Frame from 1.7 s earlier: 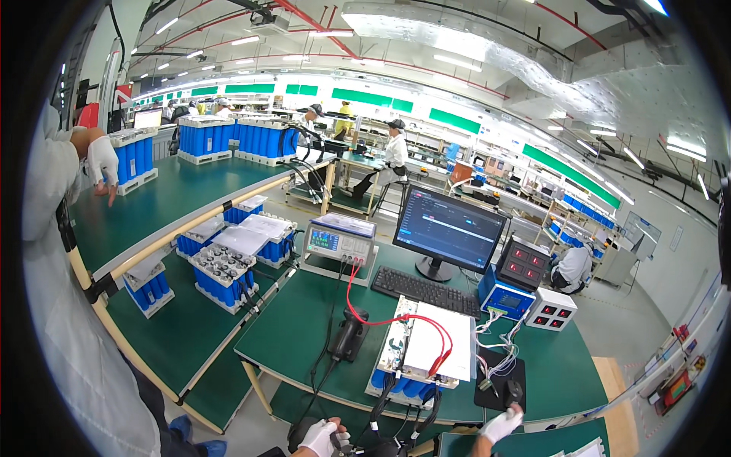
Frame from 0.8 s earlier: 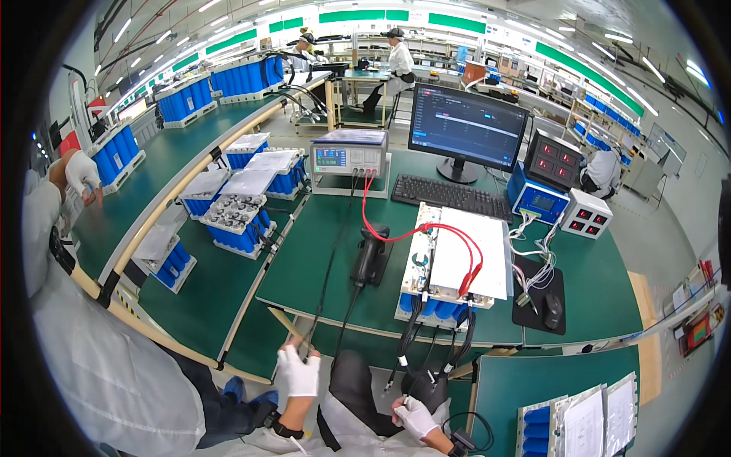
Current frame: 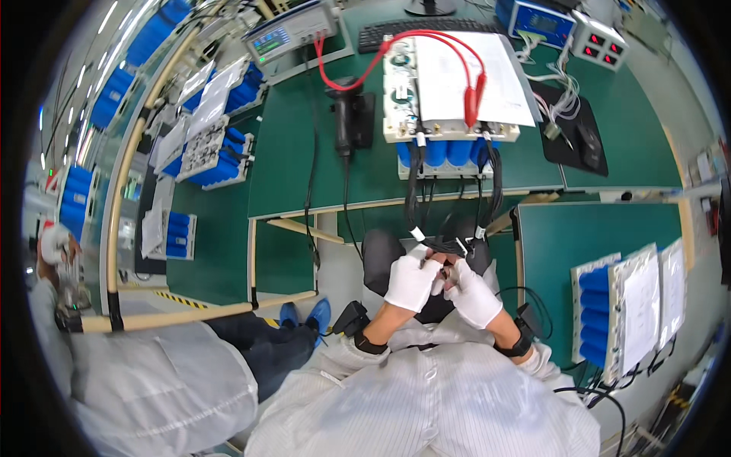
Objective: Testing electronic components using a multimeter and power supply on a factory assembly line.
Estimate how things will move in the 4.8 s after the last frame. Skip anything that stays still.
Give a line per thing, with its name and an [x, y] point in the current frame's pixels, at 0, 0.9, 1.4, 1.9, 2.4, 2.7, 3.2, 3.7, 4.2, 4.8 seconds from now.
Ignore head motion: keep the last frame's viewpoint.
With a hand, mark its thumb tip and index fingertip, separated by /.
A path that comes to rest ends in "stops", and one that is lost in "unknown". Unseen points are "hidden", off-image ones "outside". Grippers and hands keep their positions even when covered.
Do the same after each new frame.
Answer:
red test leads with alligator clips: [420, 34] [420, 34] [420, 34] [415, 48] [437, 56] [449, 50] [429, 52] stops
black test leads with clips: [311, 183] [311, 183] [311, 183] [311, 183] [311, 183] [311, 183] [311, 183] [315, 165] [330, 172] [335, 175]
left hand: [434, 260]/[436, 259] [422, 255]/[425, 247] [431, 266]/[429, 257] [442, 77]/[450, 73] [458, 61]/[477, 92] [496, 74]/[504, 99] [318, 200]/[288, 192] [330, 231]/[324, 228] [370, 248]/[368, 240] [379, 243]/[379, 239]
right hand: [451, 287]/[441, 266] [445, 270]/[444, 263] [456, 256]/[458, 247] [472, 252]/[476, 242] [464, 255]/[456, 256] [463, 254]/[454, 259] [461, 255]/[456, 264] [444, 265]/[443, 273] [431, 256]/[426, 260] [453, 247]/[447, 245]

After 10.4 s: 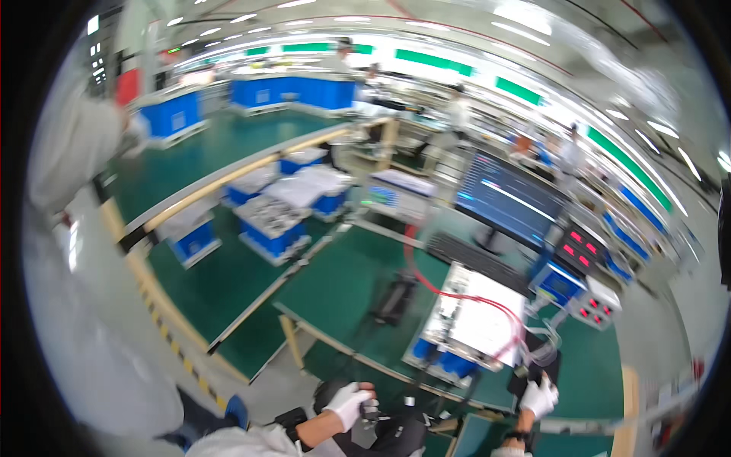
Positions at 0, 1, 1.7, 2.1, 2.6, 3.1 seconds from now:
black test leads with clips: [360, 337] [365, 353] [357, 343] [359, 343] [365, 340] [356, 338]
left hand: [371, 393]/[370, 386] [390, 386]/[393, 386] [368, 393]/[370, 390] [369, 390]/[369, 391] [371, 396]/[374, 392] [362, 388]/[362, 384]
right hand: [535, 385]/[546, 374] [534, 371]/[546, 363] [533, 387]/[544, 377] [532, 387]/[544, 377] [479, 409]/[488, 405] [383, 425]/[378, 428]

